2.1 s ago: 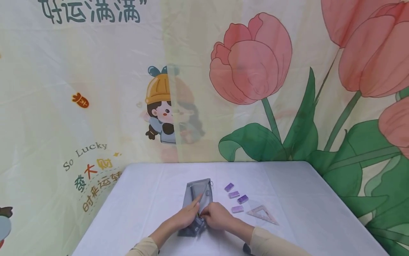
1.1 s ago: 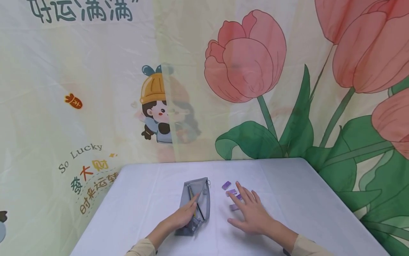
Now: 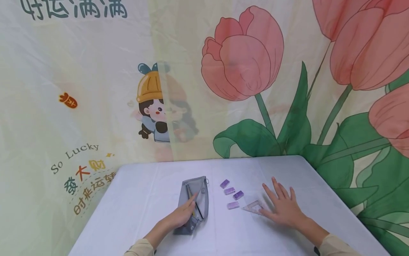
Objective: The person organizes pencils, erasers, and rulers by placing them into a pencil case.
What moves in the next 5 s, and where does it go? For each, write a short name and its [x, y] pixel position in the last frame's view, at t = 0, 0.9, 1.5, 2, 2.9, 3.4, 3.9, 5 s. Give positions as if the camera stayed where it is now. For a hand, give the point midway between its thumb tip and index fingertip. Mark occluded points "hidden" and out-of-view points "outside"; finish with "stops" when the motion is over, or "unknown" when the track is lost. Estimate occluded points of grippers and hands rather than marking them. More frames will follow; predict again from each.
dark purple eraser: [238, 195] [238, 195] [238, 195] [239, 196] [241, 194] [231, 193] [214, 200] [201, 211]
right hand: [260, 199] [248, 190] [239, 195] [237, 199] [240, 197] [231, 197] [212, 204] [200, 215]

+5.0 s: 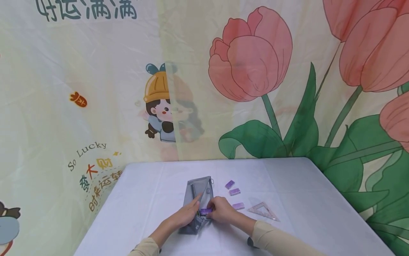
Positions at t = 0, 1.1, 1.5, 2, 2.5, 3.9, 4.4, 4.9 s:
right hand: [205, 215] [207, 212] [211, 210] [227, 210] [245, 204] [245, 190] [239, 189] [235, 191]

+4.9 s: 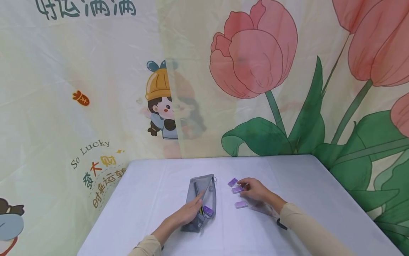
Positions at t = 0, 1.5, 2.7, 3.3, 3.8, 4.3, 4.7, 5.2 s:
purple eraser: [238, 190] [233, 191] [212, 198] [207, 201] stops
right hand: [238, 190] [233, 194] [212, 201] [208, 204] [207, 206] [212, 199] [225, 195] [239, 188]

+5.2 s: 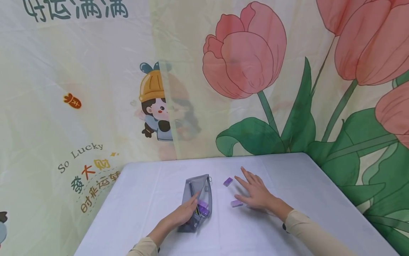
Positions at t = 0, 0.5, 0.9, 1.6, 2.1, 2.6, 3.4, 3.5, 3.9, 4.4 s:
purple eraser: [228, 181] [228, 181] [228, 181] [228, 181] [228, 181] [228, 183] [216, 186] [213, 187] [207, 190] [204, 193]
right hand: [234, 187] [243, 184] [241, 183] [233, 180] [227, 181] [228, 186] [216, 189] [213, 190] [206, 193] [203, 197]

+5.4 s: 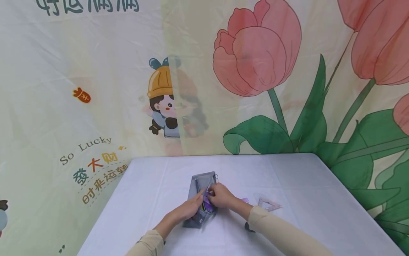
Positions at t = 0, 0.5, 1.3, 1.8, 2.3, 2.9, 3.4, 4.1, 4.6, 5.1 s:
light purple eraser: [245, 201] [245, 201] [245, 201] [245, 201] [245, 201] [245, 201] [242, 201] [233, 194] [218, 187] [211, 187]

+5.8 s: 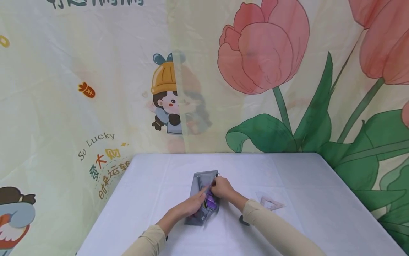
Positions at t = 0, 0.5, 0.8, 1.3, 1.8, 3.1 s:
right hand: [210, 189] [210, 189] [217, 195] [238, 196] [264, 195] [262, 202]

